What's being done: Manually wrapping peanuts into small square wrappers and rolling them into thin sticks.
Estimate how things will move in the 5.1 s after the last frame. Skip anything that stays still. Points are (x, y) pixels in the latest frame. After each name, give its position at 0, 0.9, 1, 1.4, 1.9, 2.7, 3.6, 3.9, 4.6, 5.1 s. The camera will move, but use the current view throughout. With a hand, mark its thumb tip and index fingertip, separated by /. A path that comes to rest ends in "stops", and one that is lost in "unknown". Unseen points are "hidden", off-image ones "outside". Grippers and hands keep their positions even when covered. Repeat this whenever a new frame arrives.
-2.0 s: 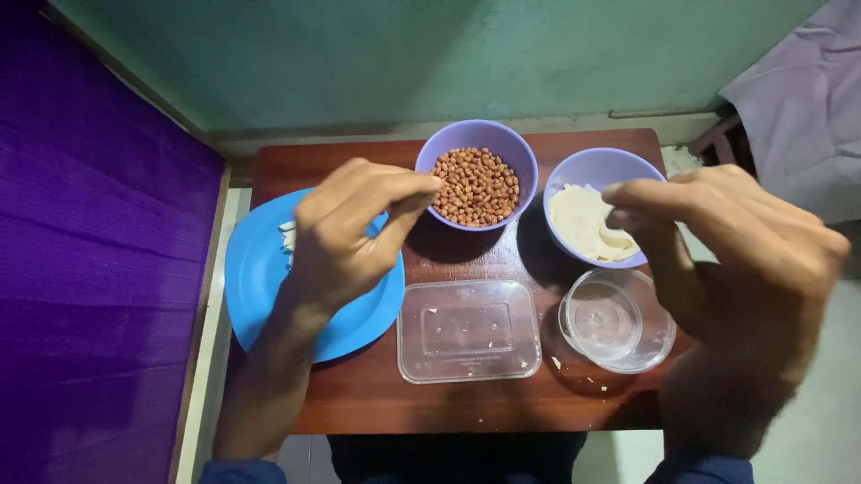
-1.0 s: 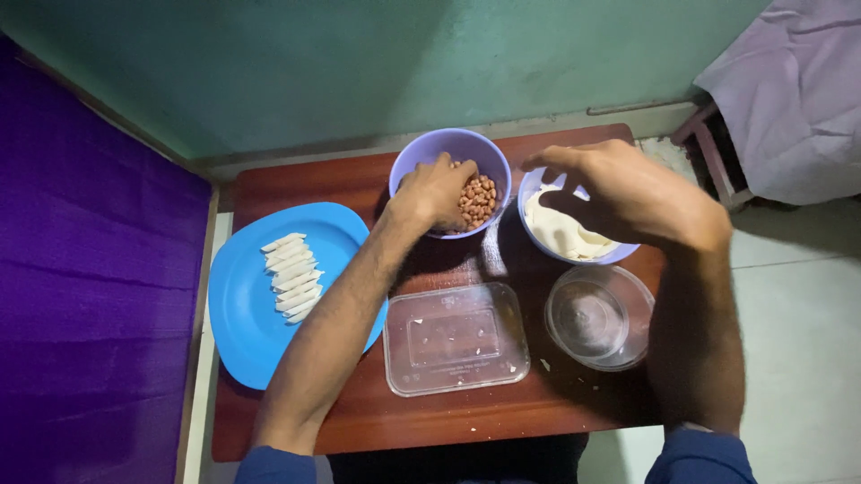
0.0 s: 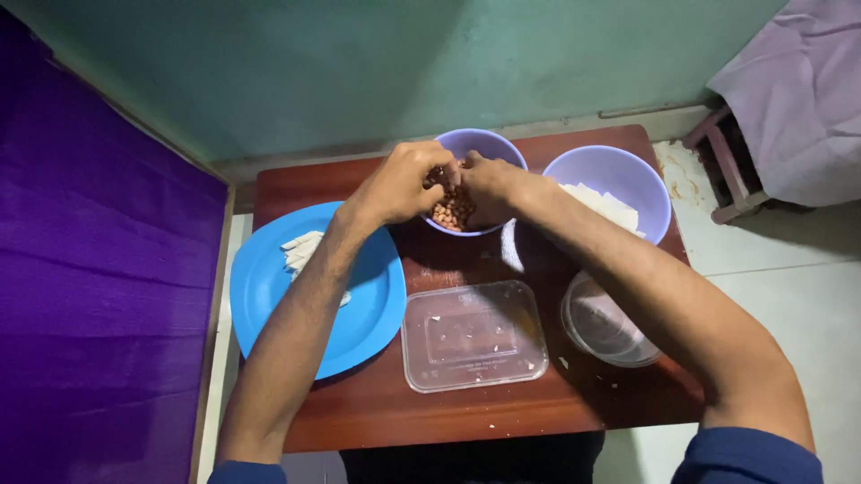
bunch of red-skinned peanuts: (452, 202) (488, 193) (487, 196) (481, 198) (474, 203) (445, 206) (484, 198) (489, 199) (472, 205) (456, 210)
left hand: (445, 191)/(451, 182) (462, 212)/(458, 194) (468, 218)/(462, 196) (456, 187)/(462, 180) (455, 185)/(469, 168) (433, 176)/(438, 174) (467, 214)/(457, 194) (459, 213)/(458, 198) (449, 196)/(459, 185) (447, 194)/(456, 187)
right hand: (464, 229)/(454, 187) (484, 166)/(472, 159) (484, 169)/(474, 164) (495, 167)/(485, 163) (475, 159)/(478, 166) (463, 225)/(441, 184) (494, 165)/(466, 165) (484, 166)/(470, 159) (492, 179)/(473, 175) (473, 229)/(459, 177)

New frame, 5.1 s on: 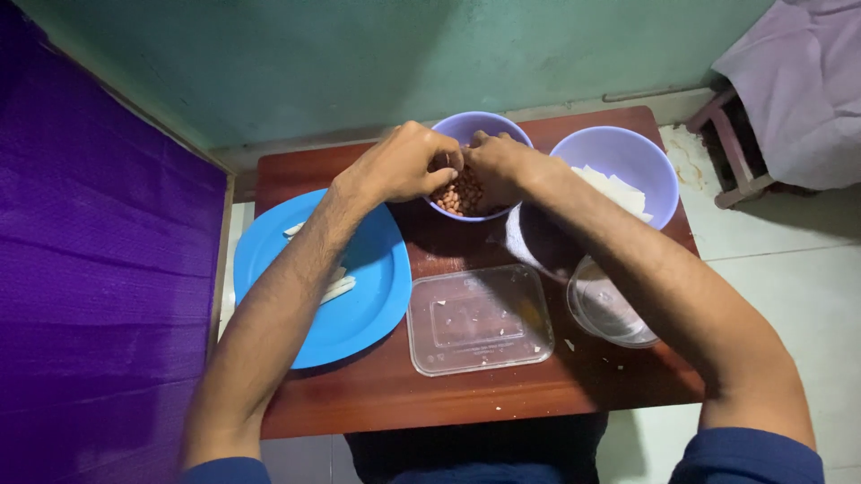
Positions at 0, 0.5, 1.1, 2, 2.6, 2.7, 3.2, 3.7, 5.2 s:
bunch of red-skinned peanuts: (459, 191) (466, 191) (479, 182) (472, 181) (474, 184) (473, 184) (458, 188) (467, 188) (488, 182)
left hand: (450, 175)/(459, 168) (443, 180)/(448, 174) (453, 196)/(452, 171) (452, 177)/(455, 162) (446, 174)/(450, 162) (445, 172)/(449, 164) (446, 166)/(450, 166) (444, 167)/(447, 169) (470, 189)/(470, 176)
right hand: (475, 212)/(460, 160) (475, 179)/(469, 164) (503, 146)/(476, 158) (481, 181)/(489, 161) (482, 162)/(472, 156) (481, 155)/(471, 155) (476, 207)/(459, 166) (469, 181)/(473, 160) (538, 154)/(521, 148)

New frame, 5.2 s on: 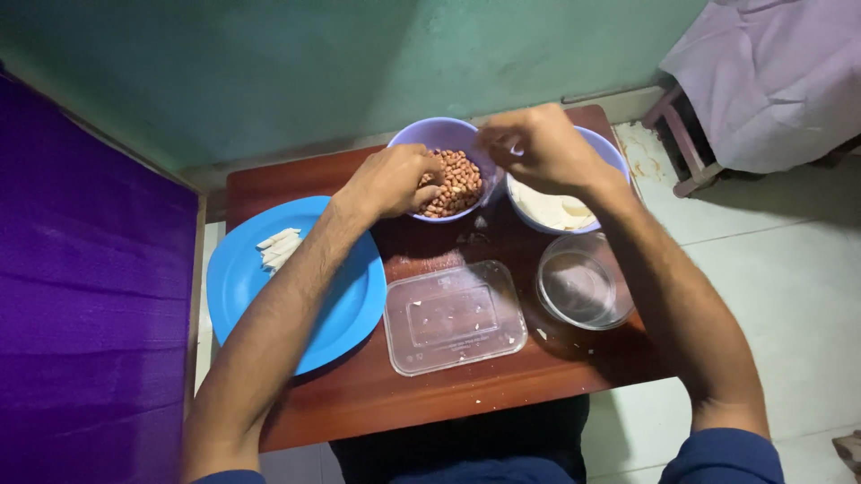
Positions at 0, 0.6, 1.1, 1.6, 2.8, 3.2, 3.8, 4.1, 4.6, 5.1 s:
small square dough wrapper: hidden hidden hidden (548, 172) (550, 157) (547, 142) (543, 154) (546, 149) (545, 159) (541, 168)
bunch of red-skinned peanuts: (453, 183) (428, 175) stops
left hand: (438, 191)/(437, 179) (478, 159)/(463, 155) (519, 182)/(517, 171) (541, 184)/(545, 154) (537, 153)/(544, 140) (552, 120)/(552, 111) (543, 159)/(543, 99) (537, 158)/(542, 152) (542, 155)/(533, 173) (537, 166)/(527, 172)
right hand: (496, 154)/(480, 148) (561, 182)/(556, 168) (555, 218)/(551, 190) (557, 175)/(562, 168) (561, 157)/(558, 145) (551, 161)/(559, 152) (554, 156)/(556, 112) (557, 144)/(554, 129) (548, 146)/(541, 145) (551, 165)/(545, 149)

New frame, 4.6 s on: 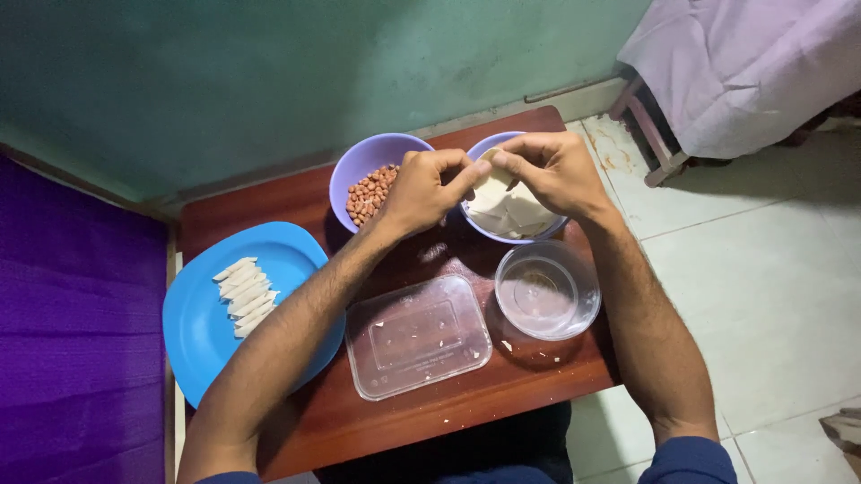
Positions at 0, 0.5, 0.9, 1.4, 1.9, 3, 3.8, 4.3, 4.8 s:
small square dough wrapper: (492, 169) (484, 182) (451, 269) (400, 375) (402, 353) (411, 332) (405, 323) stops
left hand: (486, 167)/(480, 185) (479, 180)/(471, 186) (441, 265)/(430, 276) (395, 371)/(382, 386) (396, 354)/(396, 350) (417, 362)/(410, 333) (414, 362)/(413, 347) (420, 366)/(411, 352) (411, 365)/(405, 350)
right hand: (493, 157)/(487, 155) (495, 177)/(488, 161) (473, 252)/(453, 244) (425, 357)/(423, 354) (432, 344)/(428, 342) (426, 382)/(421, 344) (430, 374)/(422, 341) (425, 379)/(425, 346) (425, 382)/(419, 341)

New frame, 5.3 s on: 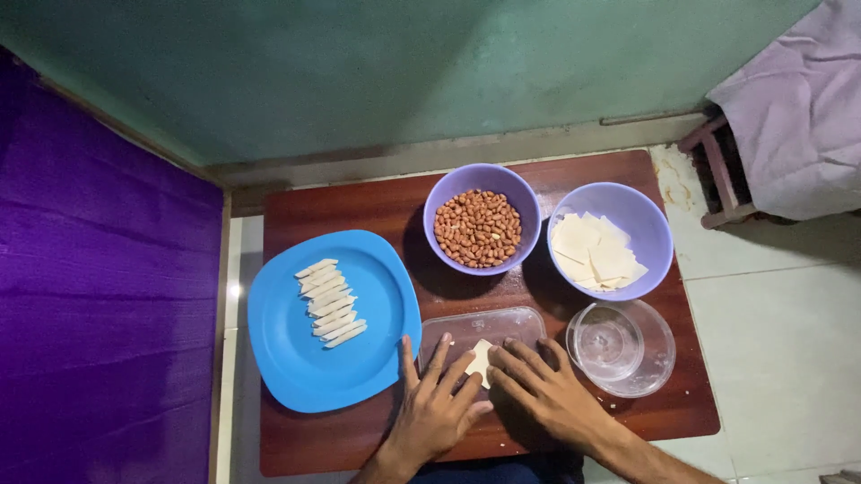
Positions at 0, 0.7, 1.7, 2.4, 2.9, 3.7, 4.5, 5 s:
left hand: (496, 402)/(477, 377) (478, 391)/(466, 386) (451, 217)/(445, 203) (449, 236)/(444, 222) (454, 232)/(447, 223) (462, 200)/(448, 200) (447, 209)/(439, 199) (461, 246)/(462, 220)
right hand: (509, 399)/(492, 371) (522, 347)/(504, 319) (491, 198)/(480, 191) (507, 214)/(502, 203) (501, 198)/(494, 193) (499, 238)/(489, 218) (457, 225)/(468, 219) (488, 203)/(498, 198)

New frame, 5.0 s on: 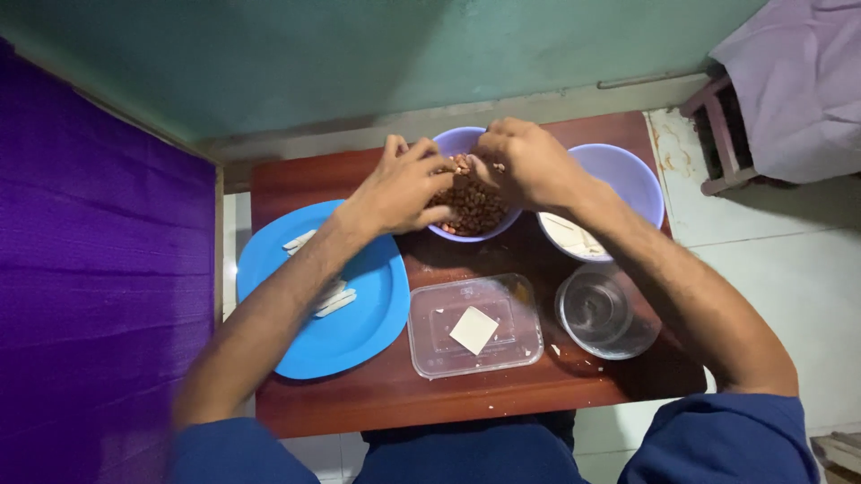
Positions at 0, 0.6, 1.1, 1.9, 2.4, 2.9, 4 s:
left hand: (449, 214)/(449, 187) (446, 183)/(448, 163) (427, 227)/(422, 217) (461, 370)/(456, 360) (470, 364)/(468, 361) stops
right hand: (475, 168)/(484, 162) (486, 190)/(484, 182) (481, 182)/(476, 182) (503, 357)/(496, 347) (486, 356)/(477, 352) stops

